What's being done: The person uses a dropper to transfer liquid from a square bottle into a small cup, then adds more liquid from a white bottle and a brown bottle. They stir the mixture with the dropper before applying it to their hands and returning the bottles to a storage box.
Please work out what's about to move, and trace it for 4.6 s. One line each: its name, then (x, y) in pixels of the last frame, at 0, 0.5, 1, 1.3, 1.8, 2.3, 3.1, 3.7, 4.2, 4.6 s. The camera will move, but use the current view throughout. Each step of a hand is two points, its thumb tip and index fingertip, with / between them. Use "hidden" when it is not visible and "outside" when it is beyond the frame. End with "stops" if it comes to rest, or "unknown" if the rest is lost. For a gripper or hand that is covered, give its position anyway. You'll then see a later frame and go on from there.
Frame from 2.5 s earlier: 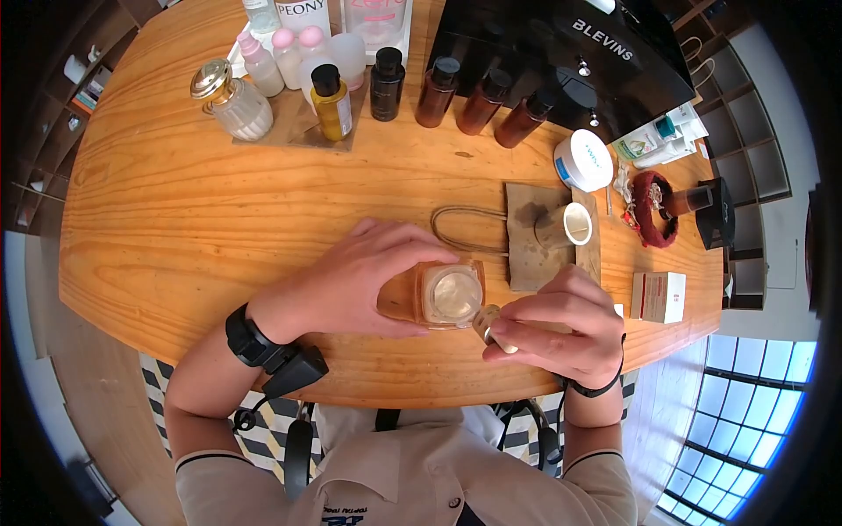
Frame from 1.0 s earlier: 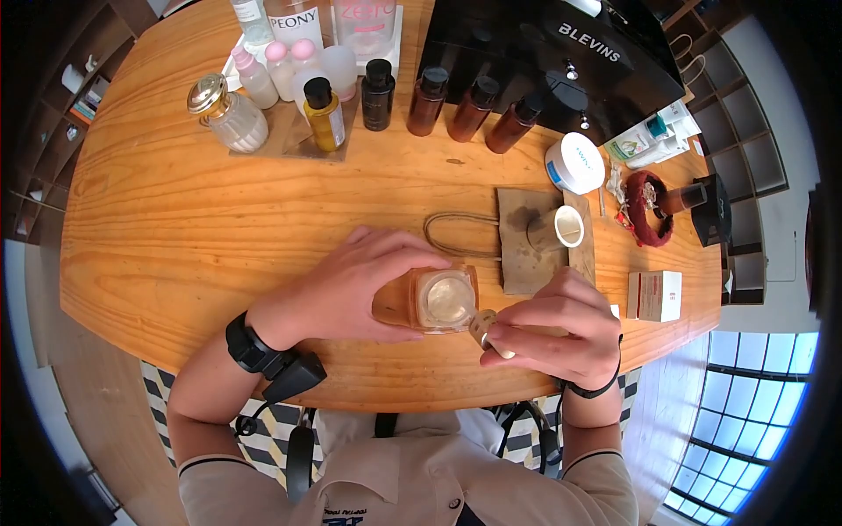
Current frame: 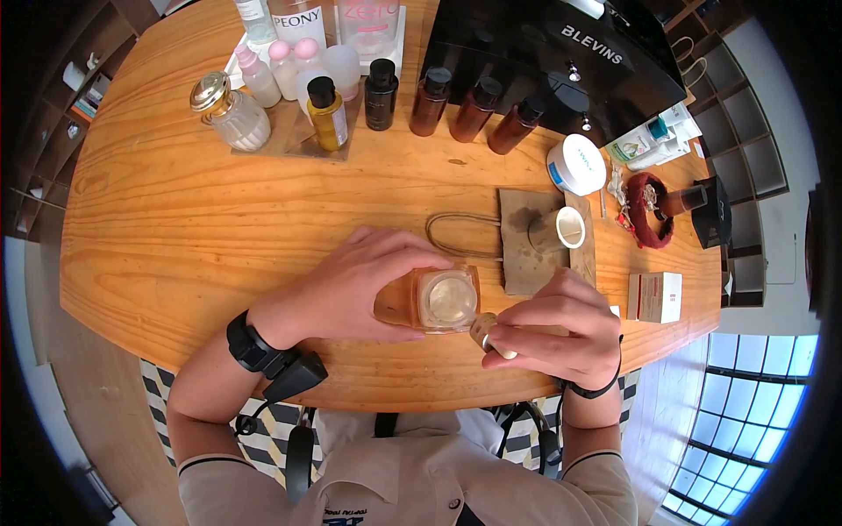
dropper with gold collar and white bulb: (485, 330) (488, 326) (483, 330) (487, 328) (507, 330) (510, 302) (508, 311) (498, 306) (504, 311) (517, 304)
right hand: (485, 362)/(497, 336) (485, 361)/(496, 334) (484, 362)/(494, 334) (486, 359)/(498, 332) (502, 356)/(519, 330) (510, 323)/(529, 299) (506, 319)/(527, 291) (503, 323)/(523, 292) (513, 317)/(533, 284) (507, 325)/(526, 293)

